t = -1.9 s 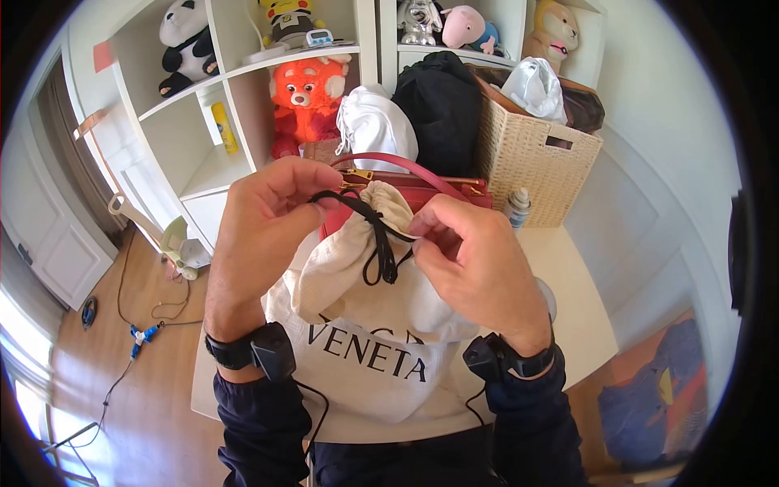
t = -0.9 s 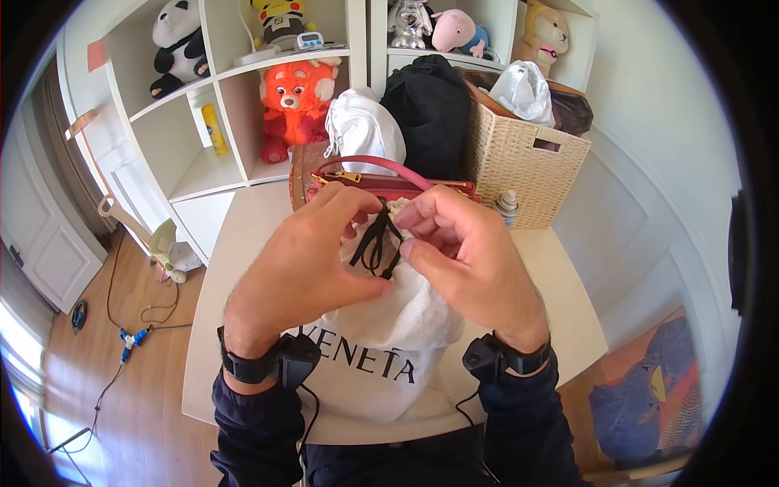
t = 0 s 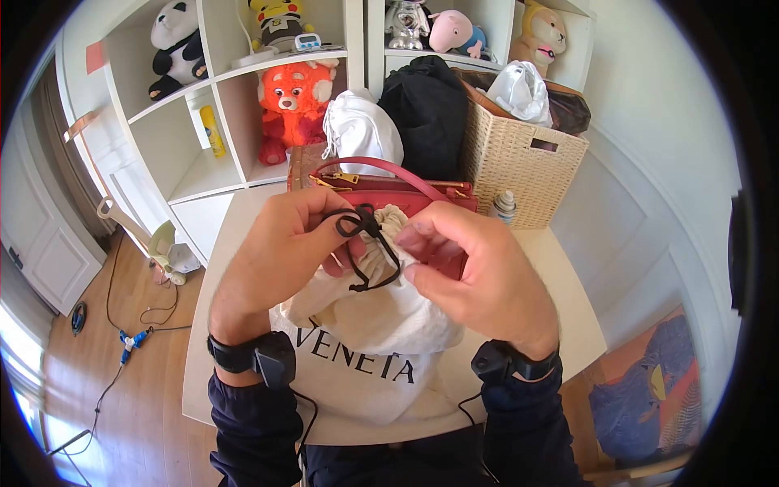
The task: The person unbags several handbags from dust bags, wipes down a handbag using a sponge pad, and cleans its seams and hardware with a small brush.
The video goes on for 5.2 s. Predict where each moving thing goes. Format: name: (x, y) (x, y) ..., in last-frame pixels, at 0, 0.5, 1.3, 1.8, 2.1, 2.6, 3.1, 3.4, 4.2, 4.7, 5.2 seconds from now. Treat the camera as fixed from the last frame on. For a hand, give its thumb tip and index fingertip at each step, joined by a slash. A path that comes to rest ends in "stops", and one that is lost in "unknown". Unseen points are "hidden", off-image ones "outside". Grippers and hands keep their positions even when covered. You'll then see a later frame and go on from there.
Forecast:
cream Bottega Veneta drawstring dust bag: (368, 319) (362, 326) (364, 330) (383, 337) (383, 344) (369, 345) (364, 334) (364, 328) (359, 326) (369, 335) (390, 344)
left hand: (352, 221)/(358, 223) (355, 208)/(367, 191) (327, 190)/(341, 172) (396, 247)/(423, 217) (394, 273)/(430, 237) (380, 304)/(405, 261) (354, 244)/(366, 218) (299, 200)/(314, 176) (148, 172)/(151, 159) (313, 223)/(304, 182) (409, 300)/(414, 271)
right hand: (418, 276)/(413, 246) (389, 282)/(392, 245) (468, 243)/(480, 228) (501, 304)/(510, 284) (493, 330)/(502, 311) (499, 323)/(509, 308) (512, 303)/(524, 281) (517, 264)/(527, 240) (612, 169)/(607, 159) (618, 170)/(611, 156) (668, 202)/(664, 177)

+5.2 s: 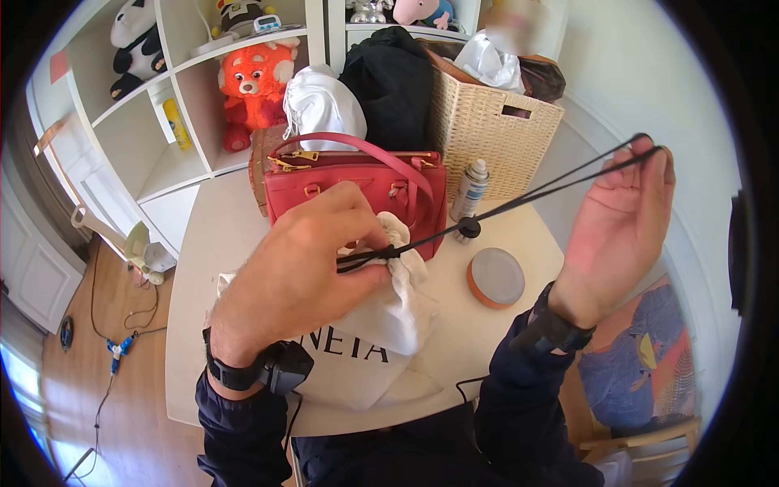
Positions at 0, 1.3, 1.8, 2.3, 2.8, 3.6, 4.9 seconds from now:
cream Bottega Veneta drawstring dust bag: (353, 329) (345, 311) (344, 309) (344, 308) (345, 303) (347, 304) (348, 309)
left hand: (374, 278)/(377, 246) (361, 224)/(361, 204) (351, 217)/(363, 196) (355, 207)/(363, 179) (349, 186)/(346, 172) (344, 188)/(342, 179) (354, 201)/(350, 182)
right hand: (657, 163)/(651, 137) (389, 212)/(385, 185) (391, 205)/(382, 181) (383, 201)/(372, 181) (394, 172)/(403, 153) (384, 184)/(385, 170) (385, 209)/(396, 191)

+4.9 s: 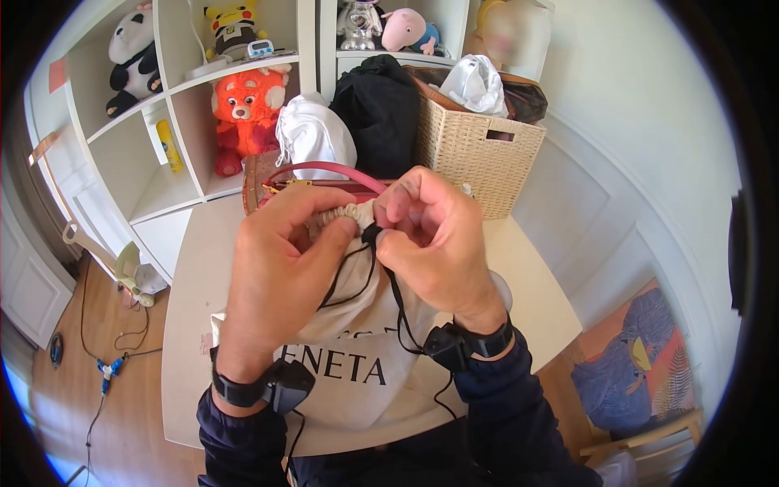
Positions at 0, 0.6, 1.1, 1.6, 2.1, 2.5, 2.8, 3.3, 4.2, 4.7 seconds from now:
left hand: (350, 230)/(346, 211) (374, 249)/(365, 220) (336, 232)/(342, 209) (334, 228)/(342, 203) (310, 198)/(324, 195) (311, 190)/(321, 190) (319, 192)/(331, 194) (347, 209)/(347, 211) (332, 267)/(329, 246) (100, 214)/(141, 184)
right hand: (379, 237)/(388, 220) (390, 220)/(413, 198) (412, 213)/(416, 192) (380, 247)/(380, 225) (389, 234)/(386, 224) (399, 257)/(407, 261) (459, 424)/(442, 409) (379, 270)/(377, 231) (404, 237)/(390, 214) (407, 238)/(398, 232)

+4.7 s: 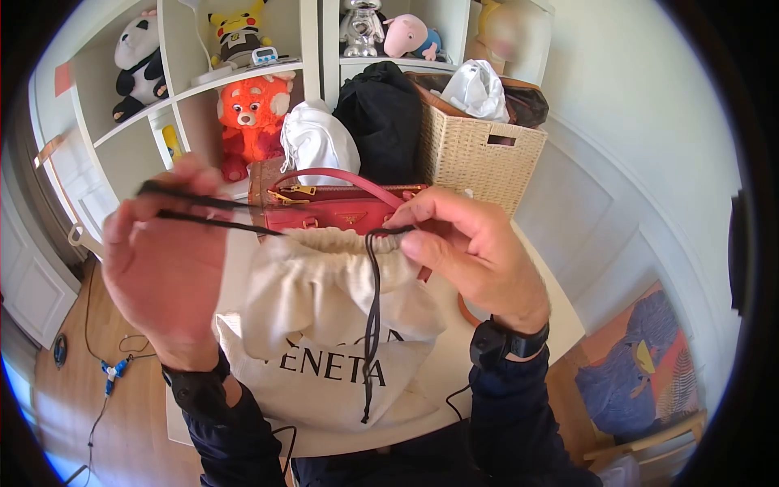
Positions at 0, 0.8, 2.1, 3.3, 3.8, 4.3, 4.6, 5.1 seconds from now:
cream Bottega Veneta drawstring dust bag: (337, 329) (352, 336) (333, 372) (344, 381) (291, 363) (301, 363) (303, 363) (330, 374)
left hand: (110, 216)/(151, 188) (322, 313)/(328, 279) (296, 346)/(323, 331) (248, 419)/(229, 431) (393, 426)/(375, 422) (414, 444)/(394, 415) (379, 455)/(361, 437) (298, 420)/(297, 421)
right hand: (407, 241)/(399, 236) (439, 186)/(425, 200) (371, 316)/(369, 296) (461, 382)/(478, 373) (350, 392)/(342, 383) (361, 382)/(346, 362) (365, 385)/(350, 363) (394, 389)/(380, 364)

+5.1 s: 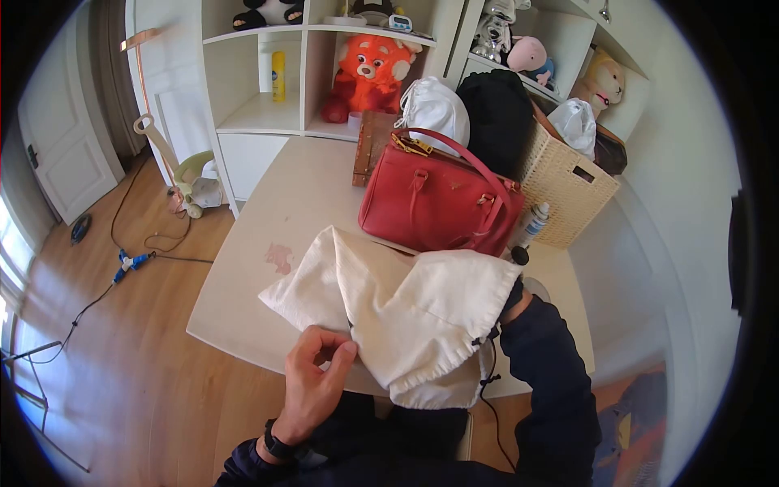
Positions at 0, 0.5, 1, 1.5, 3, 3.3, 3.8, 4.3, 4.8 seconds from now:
cream Bottega Veneta drawstring dust bag: (396, 310) (407, 318) (391, 334) (395, 333) (306, 319) (282, 324) (356, 348) stops
beige leather clutch bag: hidden hidden hidden hidden (514, 367) (541, 342) (375, 144) (313, 153) (323, 145)
left hand: (349, 345)/(346, 347) (274, 300)/(278, 279) (215, 287)/(230, 278) (194, 267)/(201, 241) (145, 290)/(139, 278) (133, 302)/(142, 290) (351, 357)/(347, 342) (347, 366)/(346, 337) (339, 373)/(339, 348)
right hand: (444, 345)/(440, 318) (451, 343)/(448, 311) (471, 347)/(469, 312) (479, 350)/(476, 312) (524, 399)/(541, 336) (571, 388)/(589, 338) (404, 153)/(434, 130) (308, 144)/(333, 134) (319, 135)/(338, 121)

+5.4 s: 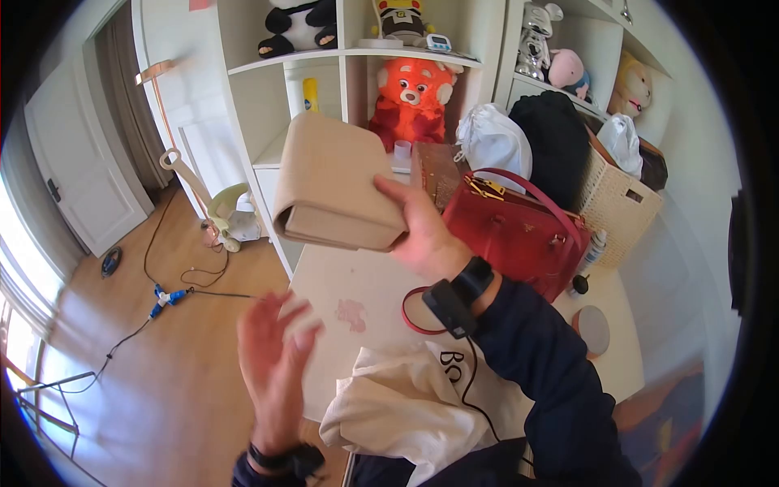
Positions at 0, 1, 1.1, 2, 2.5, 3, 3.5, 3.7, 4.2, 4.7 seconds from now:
cream Bottega Veneta drawstring dust bag: (408, 408) (408, 408) (408, 408) (408, 408) (408, 408) (408, 408) (408, 408) (413, 414) (482, 386) hidden
beige leather clutch bag: (338, 183) (390, 171) (391, 170) (386, 173) (375, 173) stops
left hand: (295, 325)/(277, 294) (390, 186)/(365, 148) (397, 189)/(368, 148) (390, 195)/(351, 163) (374, 189)/(326, 168) (383, 195)/(330, 174) (346, 419)/(358, 344) (406, 445)/(407, 367) (526, 448)/(524, 363) (482, 411)/(480, 361)
right hand: (376, 178)/(358, 184) (548, 326)/(529, 305) (557, 333)/(541, 313) (536, 377)/(524, 360) (532, 375)/(522, 362) (541, 376)/(533, 365) (517, 429)/(524, 369) (479, 457)/(500, 379) (506, 417)/(506, 376) unknown

